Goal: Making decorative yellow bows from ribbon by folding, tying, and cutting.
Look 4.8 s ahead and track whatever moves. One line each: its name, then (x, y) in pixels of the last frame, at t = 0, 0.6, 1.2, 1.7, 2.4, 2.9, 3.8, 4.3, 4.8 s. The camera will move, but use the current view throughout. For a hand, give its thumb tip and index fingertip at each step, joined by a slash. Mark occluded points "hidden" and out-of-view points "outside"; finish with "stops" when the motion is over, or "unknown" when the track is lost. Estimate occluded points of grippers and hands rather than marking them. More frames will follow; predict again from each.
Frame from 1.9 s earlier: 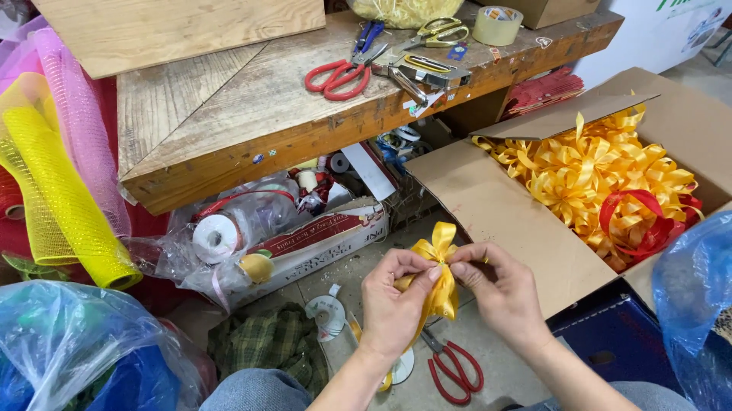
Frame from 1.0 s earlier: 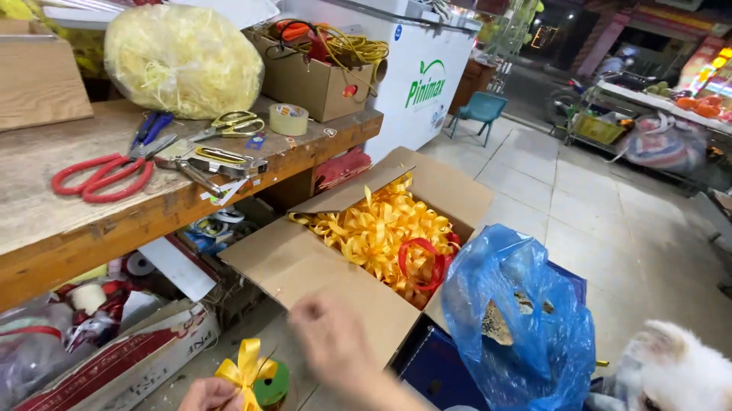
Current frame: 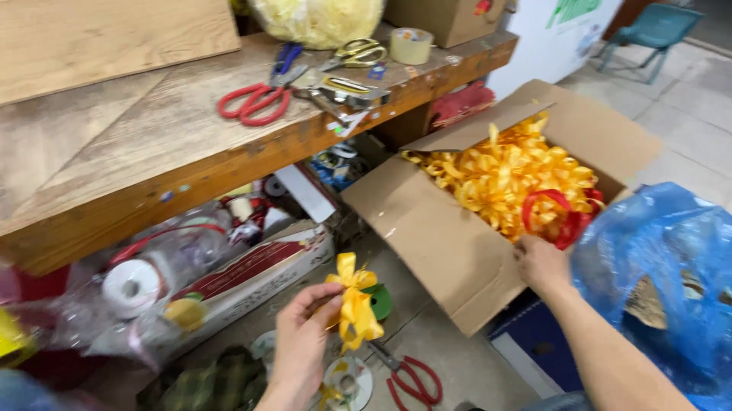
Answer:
yellow ribbon bow: (353, 300) (356, 291) (392, 311) (377, 302) (372, 296) (375, 298) (367, 296) (372, 294) (382, 312)
left hand: (340, 305)/(341, 286) (352, 303)/(353, 292) (373, 304)/(366, 286) (356, 299)/(353, 290) (372, 307)/(369, 288) (372, 307)/(364, 282) (377, 308)/(357, 280) (371, 321)/(365, 290) (383, 308)/(377, 290)
right hand: (518, 252)/(520, 256) (385, 286)/(379, 283) (395, 284)/(390, 278) (389, 278)/(403, 293) (394, 292)/(385, 259) (396, 296)/(381, 259) (379, 313)/(382, 260) (389, 301)/(378, 248) (385, 288)/(380, 279)

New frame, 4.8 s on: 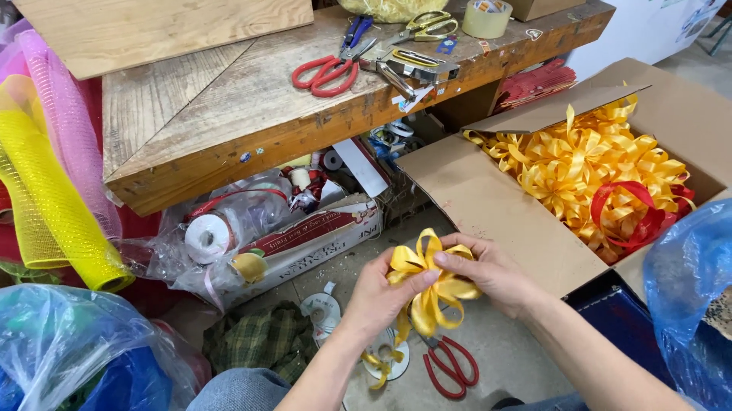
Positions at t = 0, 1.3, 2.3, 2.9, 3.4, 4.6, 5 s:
yellow ribbon bow: (431, 280) (388, 298) (329, 222) (363, 244) (368, 248) (358, 228) (358, 228)
large red-handled scissors: (445, 360) (445, 360) (431, 309) (427, 324) (426, 324) (420, 320) (425, 309)
left hand: (433, 275)/(427, 259) (383, 267)/(377, 258) (345, 247)/(341, 212) (376, 279)/(370, 217) (379, 279)/(375, 217) (360, 237)/(343, 202) (375, 244)/(355, 206)
right hand: (437, 257)/(431, 249) (453, 256)/(457, 250) (421, 318)/(437, 330) (434, 334)/(416, 339) (435, 323)/(417, 344) (442, 303)/(398, 338) (443, 289)/(399, 325)

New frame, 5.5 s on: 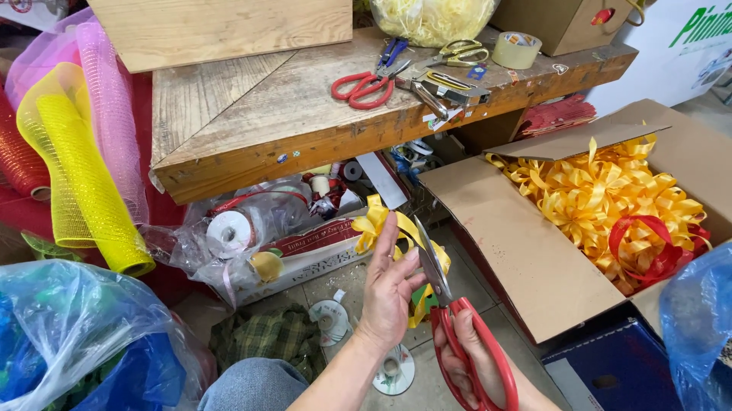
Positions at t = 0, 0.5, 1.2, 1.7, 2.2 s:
yellow ribbon bow: (391, 234) (369, 242) (438, 305) (626, 214) hidden
large red-handled scissors: (456, 320) (454, 343) (496, 365) stops
left hand: (412, 252)/(393, 215) (390, 244)/(373, 222) (448, 296)/(452, 305) (455, 308)/(457, 300) (456, 323)/(452, 317)
right hand: (463, 305)/(434, 347) (437, 333)/(437, 362) (441, 326)/(447, 282) (705, 267)/(715, 236) outside

